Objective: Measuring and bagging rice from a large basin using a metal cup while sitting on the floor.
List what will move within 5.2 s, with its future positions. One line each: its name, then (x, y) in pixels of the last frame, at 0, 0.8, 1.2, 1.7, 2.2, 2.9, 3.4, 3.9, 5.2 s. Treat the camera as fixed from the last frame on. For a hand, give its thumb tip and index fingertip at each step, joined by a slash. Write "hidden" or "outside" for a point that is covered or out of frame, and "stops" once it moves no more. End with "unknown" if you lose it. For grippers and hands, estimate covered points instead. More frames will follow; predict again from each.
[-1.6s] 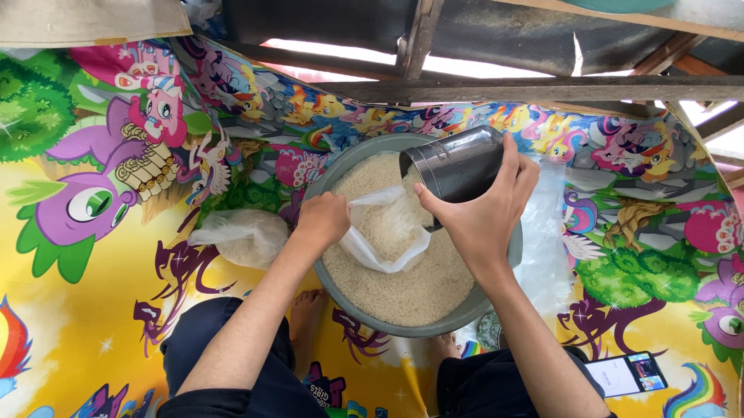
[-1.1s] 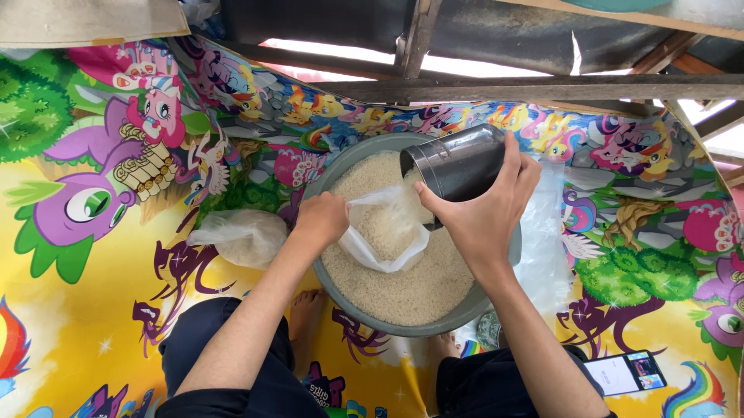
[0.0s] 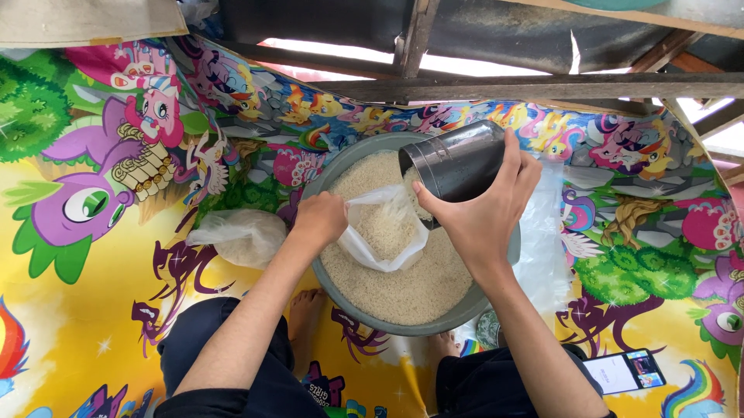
dark metal measuring cup: (456, 167) (452, 166) (450, 166) (444, 168) (443, 167) (446, 167) (445, 166) stops
right hand: (411, 180)/(507, 129) (407, 182)/(503, 129) (405, 184)/(502, 129) (400, 187)/(494, 129) (397, 188)/(492, 128) (399, 186)/(495, 128) (398, 186)/(493, 128) stops

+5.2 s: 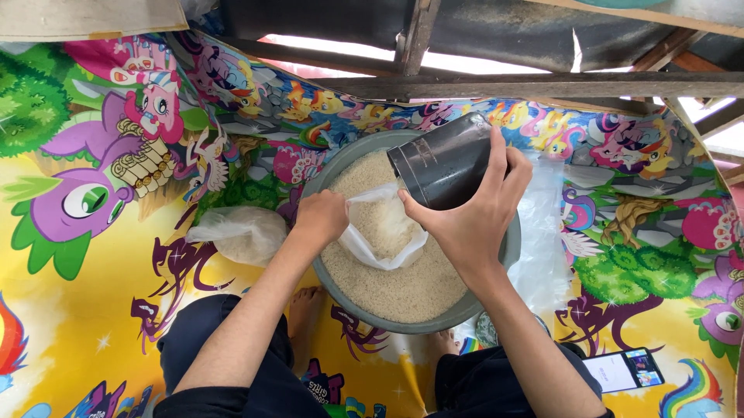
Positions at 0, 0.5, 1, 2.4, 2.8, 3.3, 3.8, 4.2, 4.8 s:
dark metal measuring cup: (442, 164) (444, 176) (452, 175) (466, 170) (447, 183) (468, 183) (485, 176) (497, 178) (489, 177)
open translucent plastic bag of rice: (382, 228) (380, 229) (385, 226) (405, 226) (398, 230) (408, 236) (410, 229) stops
left hand: (346, 199)/(334, 212) (345, 199)/(334, 213) (344, 199)/(334, 214) (372, 203)/(373, 217) (359, 209)/(353, 221) (364, 210)/(363, 224) (367, 206)/(362, 220) (374, 211)/(364, 224) (374, 212)/(365, 223)
right hand: (397, 187)/(492, 127) (422, 179)/(498, 140) (491, 156)/(472, 174) (528, 159)/(479, 155) (510, 160)/(464, 162) (527, 170)/(486, 178) (527, 153)/(509, 167) (502, 166)/(553, 160) (466, 184)/(547, 145)

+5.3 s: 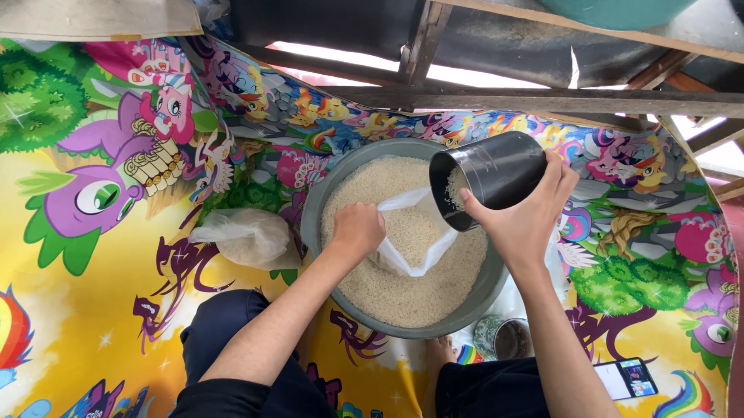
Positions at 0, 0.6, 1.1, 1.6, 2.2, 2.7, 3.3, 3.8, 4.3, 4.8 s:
dark metal measuring cup: (488, 178) (487, 173) (487, 172) (486, 171) (487, 167) (485, 166) (486, 165) (496, 162) (488, 163) (485, 169)
right hand: (458, 193)/(543, 149) (454, 194)/(544, 144) (450, 194)/(544, 142) (447, 194)/(544, 142) (446, 190)/(548, 139) (441, 192)/(544, 139) (443, 189)/(547, 139) (452, 187)/(557, 137) (446, 192)/(548, 138) (444, 200)/(548, 144)

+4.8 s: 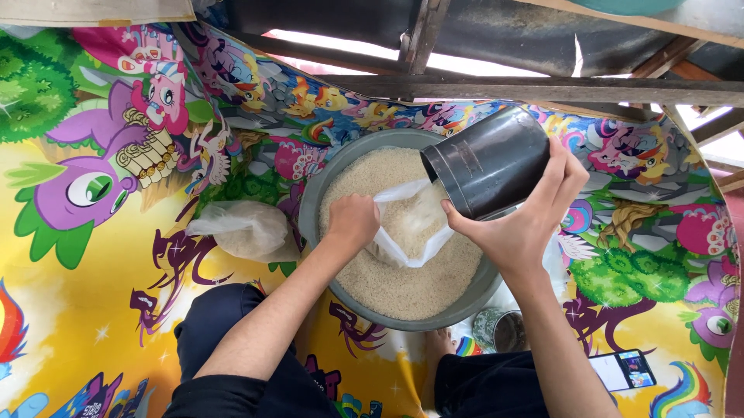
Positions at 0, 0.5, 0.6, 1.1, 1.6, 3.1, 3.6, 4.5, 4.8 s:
dark metal measuring cup: (487, 163) (498, 154) (495, 153) (491, 153) (492, 149) (506, 187) (481, 231) (478, 240) (478, 240)
left hand: (372, 207)/(363, 214) (372, 207)/(363, 215) (372, 207)/(363, 216) (372, 207)/(362, 215) (372, 207)/(363, 215) (368, 210)/(367, 202) (378, 220)/(370, 211) (370, 198)/(371, 203) (380, 204)/(369, 200)
right hand: (444, 194)/(553, 137) (448, 182)/(560, 129) (446, 180)/(558, 127) (443, 184)/(554, 128) (443, 182)/(555, 127) (548, 169)/(541, 193) (506, 213)/(494, 229) (428, 237)/(426, 245) (426, 238)/(435, 235)

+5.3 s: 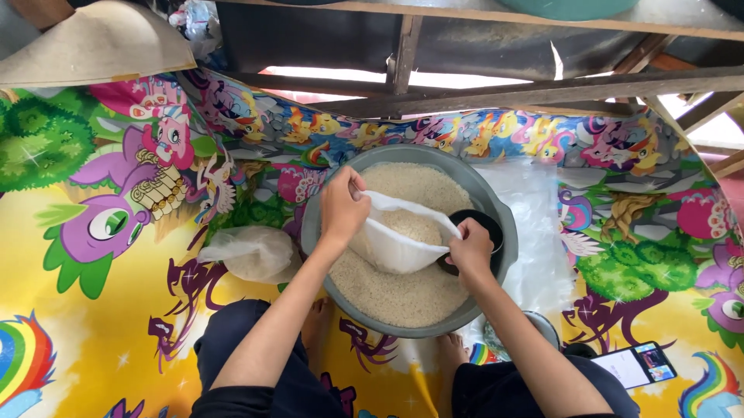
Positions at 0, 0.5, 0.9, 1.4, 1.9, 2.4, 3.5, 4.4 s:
open translucent plastic bag of rice: (399, 236) (395, 239) (395, 233) (397, 230) (396, 233) (395, 228) (419, 225) (422, 226)
left hand: (361, 197)/(362, 191) (349, 211)/(353, 205) (366, 185)/(368, 189) (360, 193)/(362, 187) (342, 180)/(346, 179) (335, 177)/(348, 175) (346, 181)/(356, 167) (368, 222)/(367, 179)
right hand: (452, 242)/(453, 238) (443, 242)/(442, 240) (468, 207)/(472, 210) (434, 222)/(431, 223) (449, 228)/(443, 227) (452, 224)/(450, 219) (515, 199)/(509, 190) (508, 235)/(512, 225)

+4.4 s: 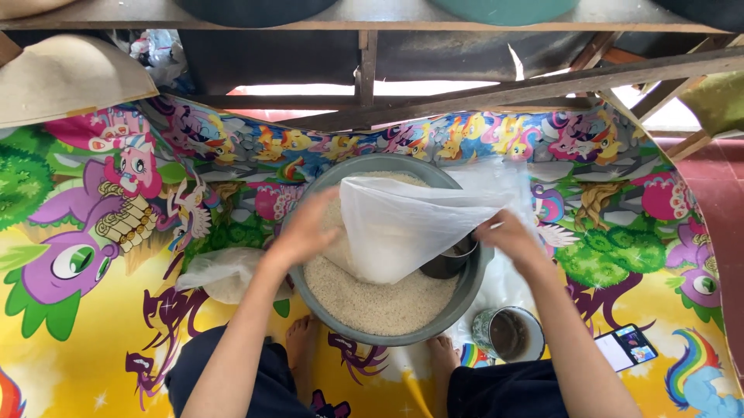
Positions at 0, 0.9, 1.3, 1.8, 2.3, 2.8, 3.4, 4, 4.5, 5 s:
open translucent plastic bag of rice: (398, 230) (386, 239) (385, 235) (380, 235) (387, 229) (383, 230) (383, 248) (388, 252) (379, 256) (374, 255)
left hand: (338, 232)/(334, 190) (338, 223)/(343, 221) (329, 221)/(334, 218) (320, 212)/(321, 213) (339, 207)/(338, 200) (343, 210)/(337, 207) (330, 219)/(329, 228) (340, 229)/(339, 216) (352, 265)/(367, 231) (341, 247)/(352, 238)
right hand: (480, 231)/(485, 220) (419, 222)/(436, 214) (431, 217)/(440, 199) (430, 222)/(428, 203) (435, 208)/(437, 213) (442, 209)/(433, 232) (433, 231)/(437, 228) (432, 233)/(449, 236) (403, 268)/(391, 235) (418, 265)/(401, 257)

